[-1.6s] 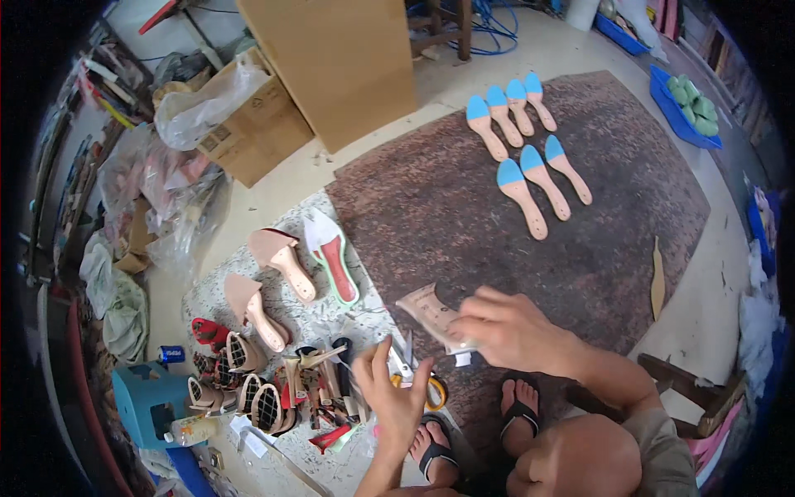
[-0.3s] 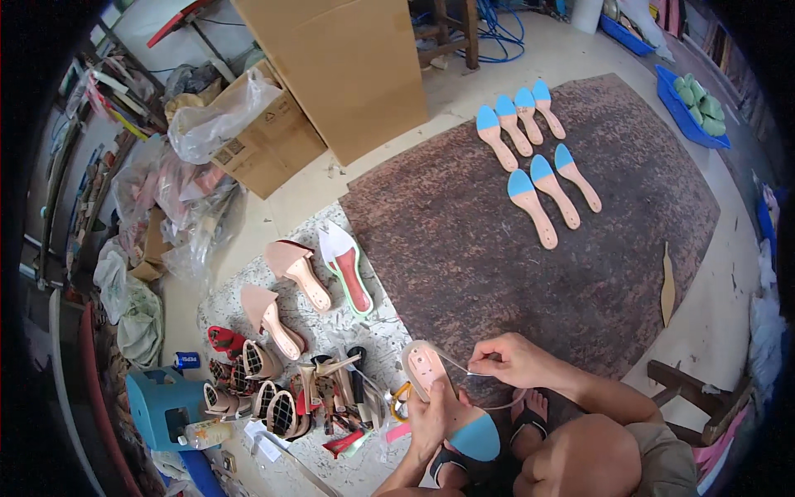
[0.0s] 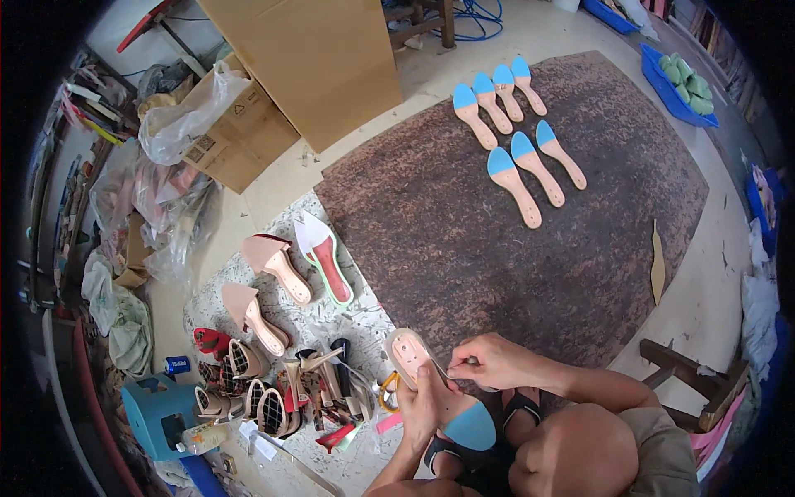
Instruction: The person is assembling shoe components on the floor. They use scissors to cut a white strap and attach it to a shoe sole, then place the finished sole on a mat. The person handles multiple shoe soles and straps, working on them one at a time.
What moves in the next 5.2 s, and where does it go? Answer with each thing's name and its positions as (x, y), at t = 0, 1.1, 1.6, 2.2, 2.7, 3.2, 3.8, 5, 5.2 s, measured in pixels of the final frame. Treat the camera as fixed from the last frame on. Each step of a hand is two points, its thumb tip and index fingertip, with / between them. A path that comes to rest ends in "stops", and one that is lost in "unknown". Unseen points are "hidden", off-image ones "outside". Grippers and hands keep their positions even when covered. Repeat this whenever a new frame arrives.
pink shoe sole with blue toe: (437, 393) (422, 382) (393, 382) (371, 384) (374, 383) (348, 373) (321, 380) (320, 374) (340, 372)
orange-handled scissors: (385, 389) (385, 389) (385, 389) (385, 389) (385, 389) (405, 367) (457, 311) (428, 401) (425, 392)
short white-beige strap: (457, 370) (437, 373) (477, 385) (463, 389) (464, 345) (395, 349) (341, 365) (311, 362) (336, 358)
left hand: (420, 365)/(438, 369) (406, 364)/(421, 361) (393, 368)/(406, 369) (370, 372)/(382, 371) (376, 376)/(382, 367) (342, 362)/(347, 356) (312, 372)/(321, 368) (311, 370)/(319, 360) (331, 365)/(340, 358)
right hand: (453, 372)/(459, 376) (445, 387)/(449, 381) (460, 371)/(469, 372) (468, 395)/(480, 390) (467, 339)/(475, 347) (420, 388)/(424, 369) (492, 307)/(480, 281) (439, 426)/(417, 386) (425, 425)/(412, 376)

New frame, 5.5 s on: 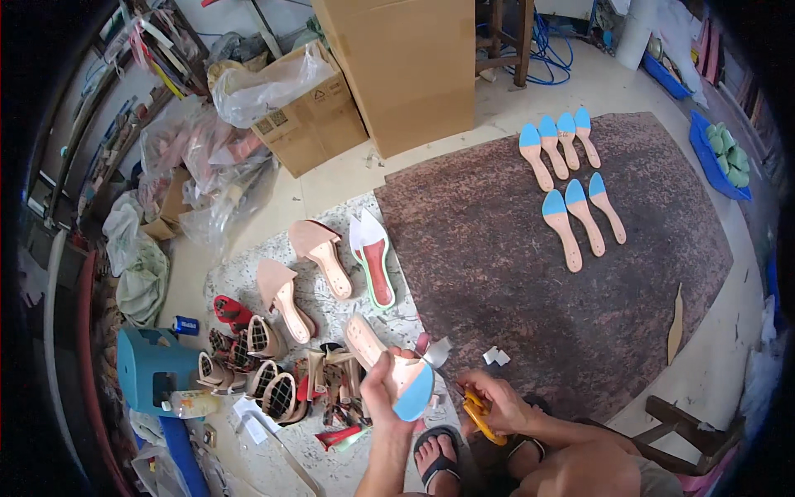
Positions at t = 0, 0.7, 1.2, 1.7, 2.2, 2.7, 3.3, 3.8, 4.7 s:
pink shoe sole with blue toe: (388, 367) (396, 371) (417, 375) (393, 380) (424, 374) (453, 380) (457, 387) (468, 356) (477, 369)
orange-handled scissors: (470, 404) (530, 334) stops
short white-beige strap: (437, 352) (466, 335) stops
left hand: (384, 356)/(398, 351) (391, 360)/(409, 360) (422, 368)/(427, 375) (401, 371)/(401, 367) (403, 362)/(425, 375) (445, 371)/(456, 378) (474, 396)/(471, 391) (474, 397)/(461, 361) (452, 383)/(453, 358)
right hand: (460, 423)/(460, 380) (494, 359)/(492, 349) (455, 382)/(461, 377) (451, 381)/(448, 378) (458, 383)/(460, 378) (449, 325)/(456, 327) (438, 359)/(447, 315) (499, 304)/(472, 303) (494, 358)/(482, 364)

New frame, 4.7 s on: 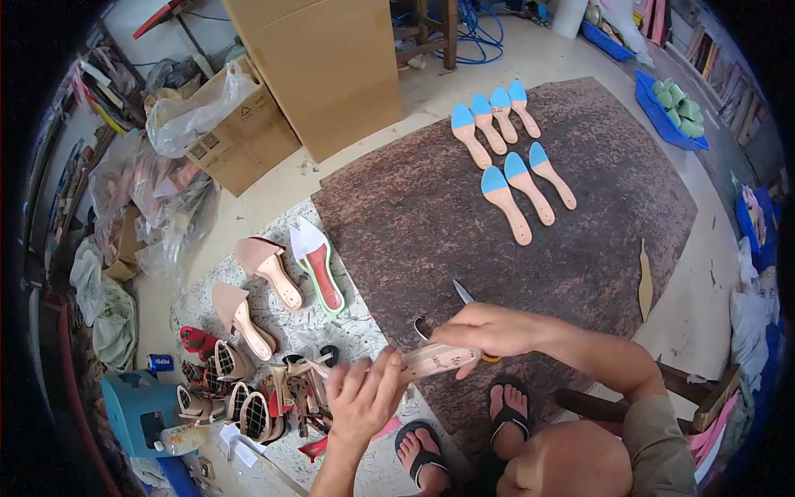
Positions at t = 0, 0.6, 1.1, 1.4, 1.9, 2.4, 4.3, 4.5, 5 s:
pink shoe sole with blue toe: (422, 363) (331, 370) (366, 346) (388, 332) (421, 274) stops
short white-beige strap: (419, 327) (419, 327) (419, 327) (419, 327) (398, 345) (439, 322) (384, 445) (393, 459) (369, 455)
long white-beige strap: (276, 467) (276, 467) (276, 467) (276, 467) (276, 467) (276, 467) (271, 472) (289, 465) (307, 460)
left hand: (403, 380)/(393, 355) (307, 349)/(334, 375) (331, 354)/(359, 340) (350, 340)/(359, 328) (398, 370)/(401, 371) (435, 365)/(440, 366) outside (338, 487)/(339, 480) (395, 463)/(393, 444)
right hand: (434, 350)/(426, 357) (386, 390)/(384, 383) (376, 366)/(388, 361) (405, 366)/(404, 349) (430, 326)/(441, 330) (443, 280)/(439, 279) (379, 438)/(376, 437) (376, 453)/(373, 452) (348, 449)/(344, 447)

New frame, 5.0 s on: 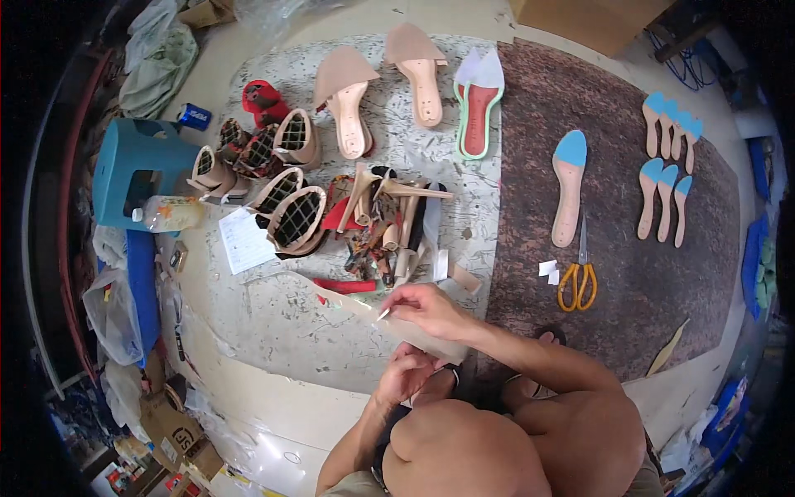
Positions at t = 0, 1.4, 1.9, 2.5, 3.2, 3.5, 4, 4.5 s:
long white-beige strap: (360, 311) (397, 332) (409, 345) (357, 373) (317, 416) (324, 409) (329, 367) (317, 311)
left hand: (422, 352)/(431, 330) (350, 308)/(359, 305) (391, 366)/(403, 361) (368, 414)/(382, 411) (331, 468)/(345, 447) (330, 469)/(346, 439) (321, 456)/(326, 434) (250, 385)/(252, 364)
right hand: (391, 312)/(383, 306) (486, 348)/(485, 348) (462, 323)/(447, 318) (359, 326)/(360, 323) (323, 364)/(318, 363) (331, 338)/(322, 342) (353, 309)/(350, 268) (427, 269)/(435, 212)

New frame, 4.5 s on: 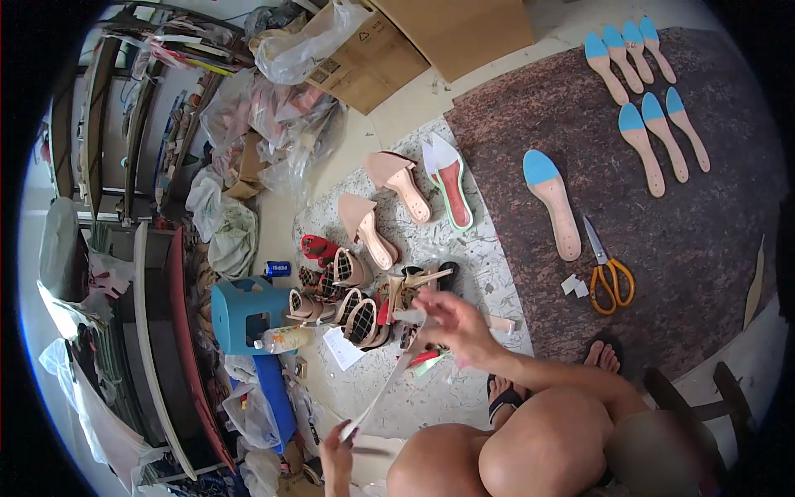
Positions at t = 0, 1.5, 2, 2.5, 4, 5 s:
long white-beige strap: (388, 379) (443, 303) (493, 286) (495, 293) hidden hidden
translucent backing strip: hidden hidden hidden hidden (680, 264) (707, 307)
left hand: (351, 438)/(352, 424) (312, 313)/(315, 311) (385, 286)/(386, 295) (310, 301)/(316, 304) (362, 300)/(369, 294) (316, 178)/(317, 178)
right hand: (424, 334)/(422, 293) (532, 308)/(526, 296) (554, 306)/(552, 290) (634, 276)/(618, 269) (744, 220)/(745, 215) (657, 73)/(672, 70)

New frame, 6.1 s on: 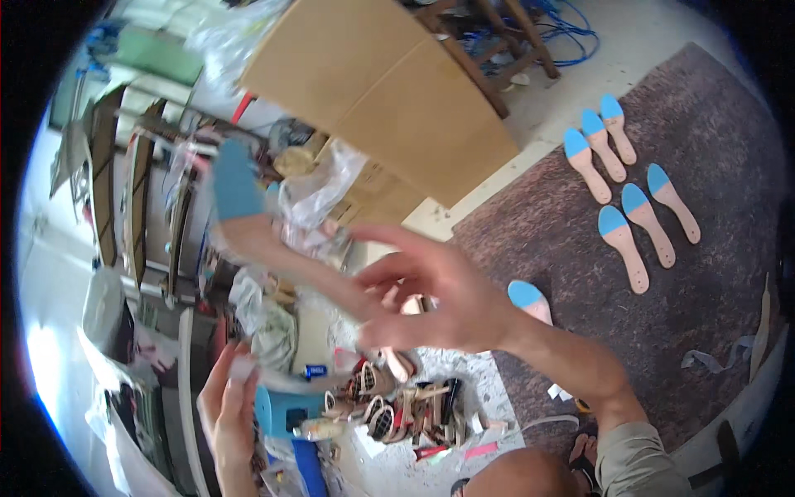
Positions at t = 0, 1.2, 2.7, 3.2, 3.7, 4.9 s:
pink shoe sole with blue toe: (292, 255) (339, 477) (437, 466) (442, 484) (441, 492) outside
long white-beige strap: (244, 369) outside outside (514, 490) (511, 486) outside
left hand: (228, 374)/(232, 348) (359, 464)/(396, 447) (450, 466)/(451, 438) (449, 460)/(467, 452) (456, 463)/(481, 464) (453, 474)/(465, 460)
right hand: (370, 344)/(354, 235) outside unknown

